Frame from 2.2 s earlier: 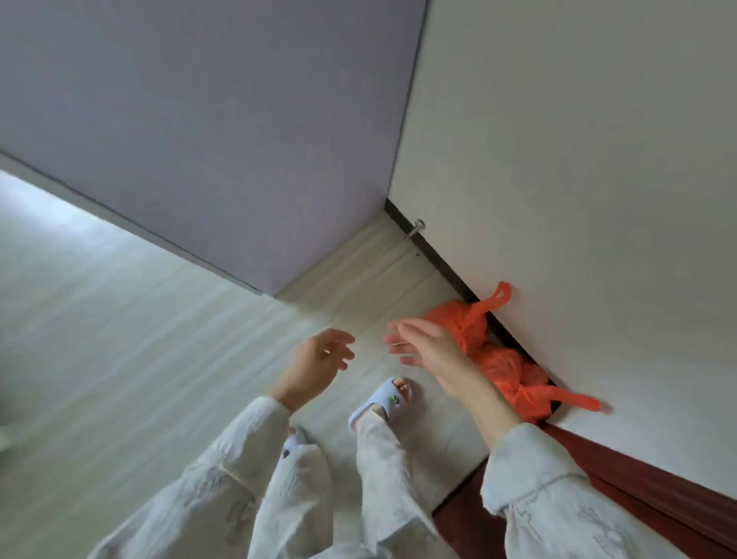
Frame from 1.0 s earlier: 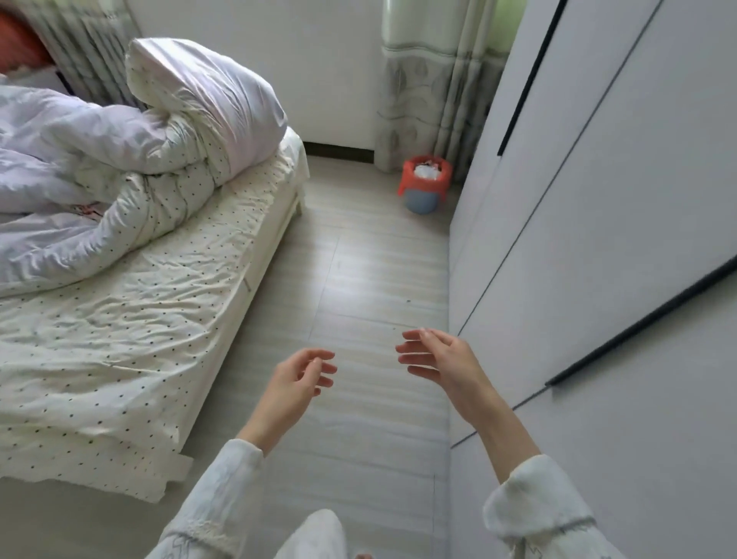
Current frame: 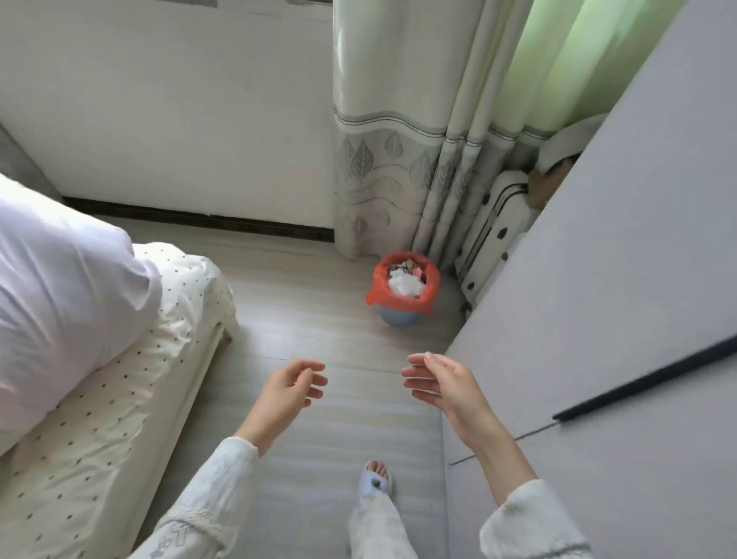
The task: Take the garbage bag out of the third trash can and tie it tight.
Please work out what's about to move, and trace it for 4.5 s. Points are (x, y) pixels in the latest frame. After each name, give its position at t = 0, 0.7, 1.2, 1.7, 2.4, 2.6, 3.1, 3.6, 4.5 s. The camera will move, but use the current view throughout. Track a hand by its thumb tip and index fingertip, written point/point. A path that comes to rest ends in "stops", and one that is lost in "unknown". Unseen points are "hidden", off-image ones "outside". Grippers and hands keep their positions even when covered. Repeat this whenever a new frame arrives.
red plastic garbage bag: (404, 285) (404, 285) (404, 285) (404, 285) (404, 285) (407, 276) (409, 276) (410, 275) (408, 270)
left hand: (310, 371)/(328, 369) (354, 235)/(362, 237) (369, 289)/(376, 283) (386, 305)/(394, 289) (388, 294)/(398, 285) (399, 288)/(400, 285) (385, 276)/(389, 273) (376, 261)/(375, 257) (401, 227)/(411, 227)
right hand: (424, 355)/(406, 361) (420, 229)/(410, 233) (411, 289)/(416, 286) (410, 315)/(421, 294) (414, 303)/(425, 291) (400, 301)/(418, 285) (433, 301)/(435, 289) (452, 286)/(456, 279) (434, 225)/(438, 218)

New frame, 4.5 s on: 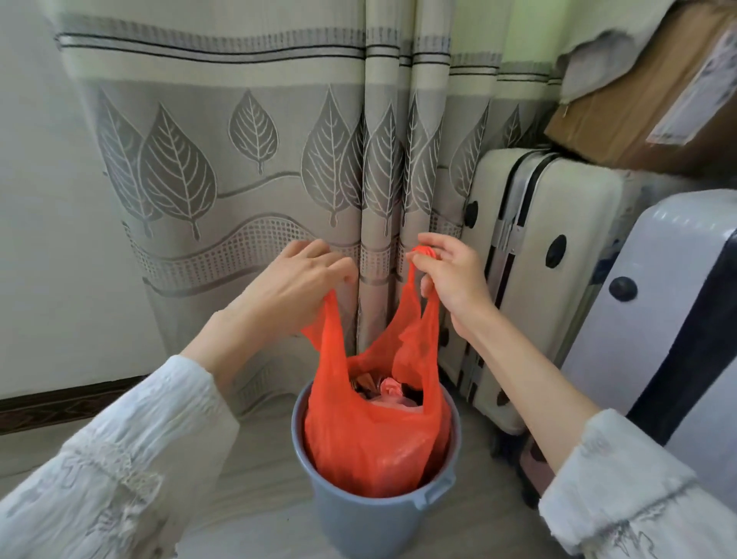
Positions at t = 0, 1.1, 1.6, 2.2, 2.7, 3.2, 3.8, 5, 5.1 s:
red plastic garbage bag: (377, 417) (378, 426) (374, 439) (373, 442) (375, 441) (364, 371) (146, 474) outside outside
left hand: (321, 287)/(349, 280) (315, 315)/(324, 305) (376, 390)/(315, 320) (303, 356)/(313, 375) (318, 364)/(334, 379) (288, 264)/(315, 279) (23, 331)/(45, 351) (101, 537)/outside (125, 539)/(137, 553)
right hand: (415, 257)/(417, 237) (422, 290)/(424, 282) (362, 371)/(397, 319) (432, 335)/(425, 356) (396, 340)/(385, 376) (396, 238)/(386, 266) (166, 310)/(150, 340) (173, 544)/(178, 541) (135, 534)/(156, 545)

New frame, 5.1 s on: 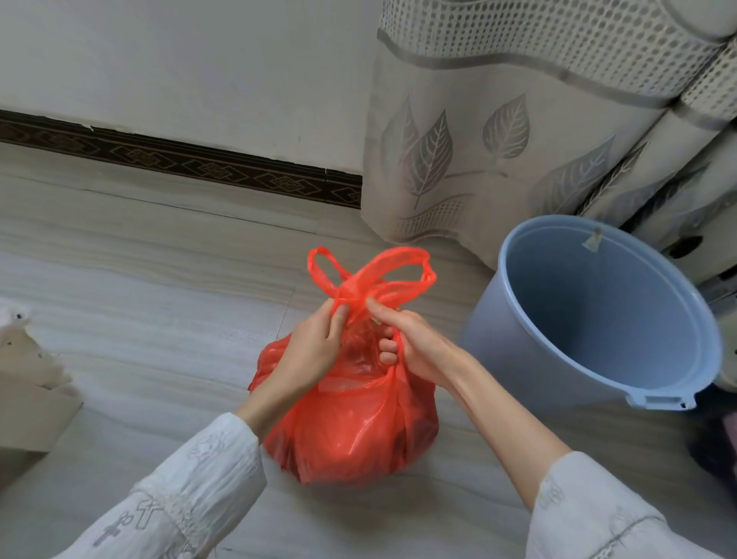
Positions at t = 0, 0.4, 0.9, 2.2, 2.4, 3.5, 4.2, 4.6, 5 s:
red plastic garbage bag: (348, 403) (348, 403) (345, 403) (355, 405) (354, 403) (359, 396) (353, 384) (353, 377) (355, 377)
left hand: (345, 303)/(352, 319) (371, 326)/(372, 353) (356, 333)/(360, 304) (368, 311)/(389, 336) (372, 326)/(377, 351) (363, 322)/(380, 301) (291, 272)/(275, 265) (246, 288)/(233, 267) (262, 297)/(242, 297)
right hand: (359, 304)/(377, 322) (388, 297)/(389, 312) (389, 300)/(386, 305) (375, 301)/(370, 312) (392, 318)/(371, 311) (387, 313)/(378, 298) (434, 258)/(416, 278) (444, 280)/(452, 305) (440, 288)/(432, 311)

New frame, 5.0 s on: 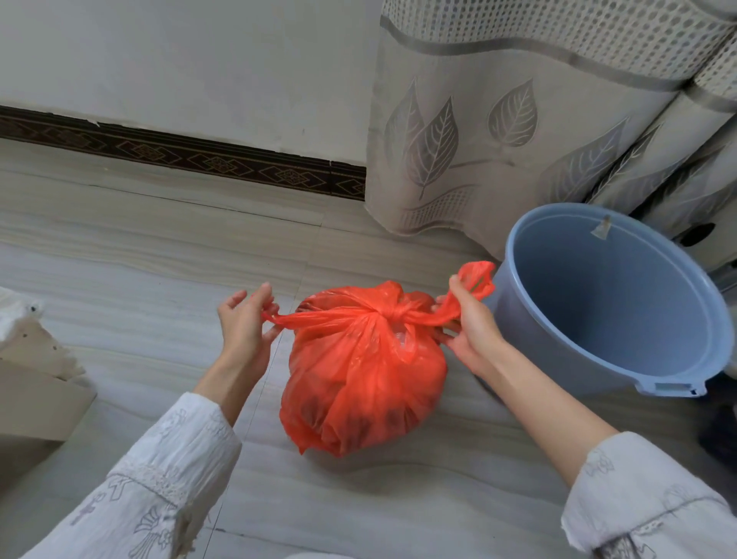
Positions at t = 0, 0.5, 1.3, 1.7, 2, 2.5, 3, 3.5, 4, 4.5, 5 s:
red plastic garbage bag: (363, 367) (355, 370) (356, 372) (346, 364) (349, 384) (356, 387) (353, 397) (350, 396) (355, 401) (369, 405) (372, 407)
left hand: (269, 288)/(250, 288) (238, 314)/(247, 329) (307, 270)/(325, 286) (265, 275)/(282, 297) (263, 308)/(277, 321) (295, 310)/(307, 315) (302, 284)/(313, 309) (335, 249)/(339, 266) (322, 315)/(329, 317) (359, 357)/(325, 374) (354, 361)/(351, 363)
right hand: (446, 277)/(439, 300) (393, 313)/(390, 301) (410, 262)/(397, 309) (435, 275)/(444, 323) (429, 290)/(438, 332) (380, 310)/(388, 325) (375, 293)/(367, 319) (335, 346)/(323, 342) (340, 306)/(342, 356) (375, 306)/(370, 335) (376, 337)/(383, 357)

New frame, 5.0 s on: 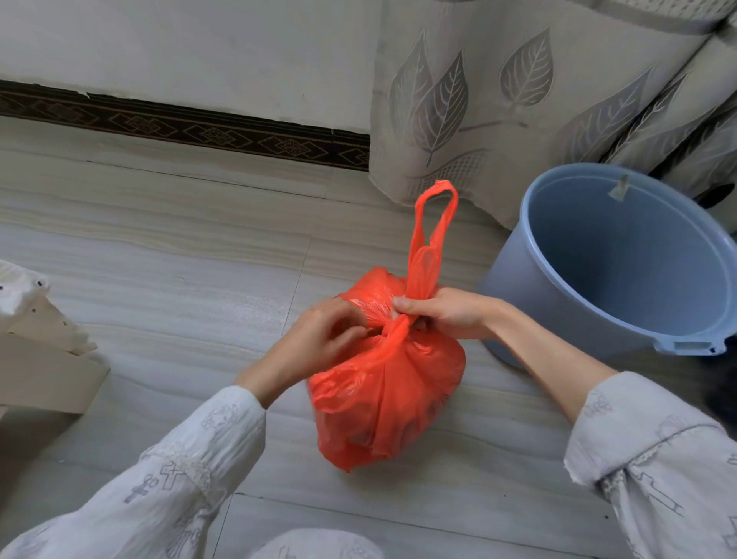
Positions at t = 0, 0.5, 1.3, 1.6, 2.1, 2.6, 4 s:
red plastic garbage bag: (386, 372) (382, 369) (384, 370) (383, 368) (385, 368) (374, 349) hidden
left hand: (367, 328)/(364, 331) (390, 330)/(392, 327) (390, 328)/(380, 325) (379, 309)/(390, 312) (392, 304)/(385, 304) (354, 322)/(344, 327) unknown
right hand: (388, 304)/(396, 324) (397, 340)/(395, 335) (392, 311)/(387, 304) (391, 308)/(386, 292) (401, 288)/(396, 295) (431, 261)/(427, 281) unknown

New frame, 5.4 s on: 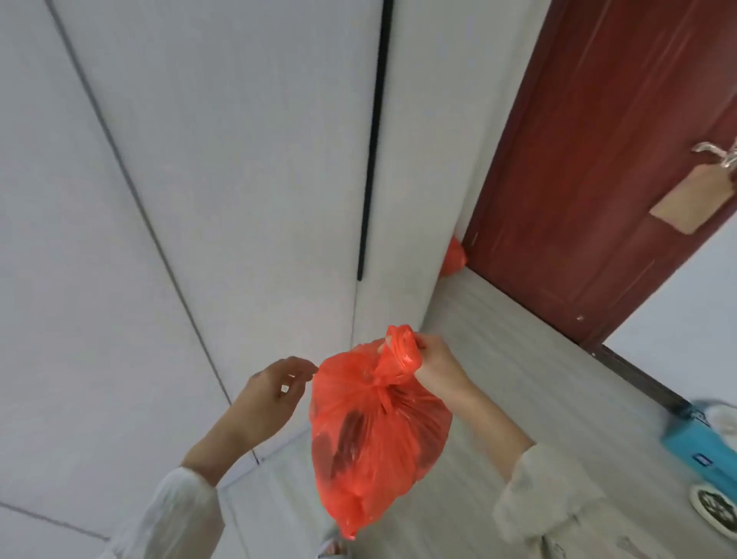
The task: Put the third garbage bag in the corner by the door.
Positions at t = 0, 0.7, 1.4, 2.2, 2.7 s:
red plastic garbage bag: (378, 426) (546, 266) (526, 217) (416, 240) (407, 253)
left hand: (301, 372)/(322, 372) (525, 234)/(522, 245) (492, 214)/(496, 212) (413, 240)/(413, 242) (412, 256)/(414, 255)
right hand: (386, 336)/(384, 357) (563, 239)/(563, 256) (516, 204)/(516, 207) (421, 239)/(421, 239) (413, 249)/(411, 253)

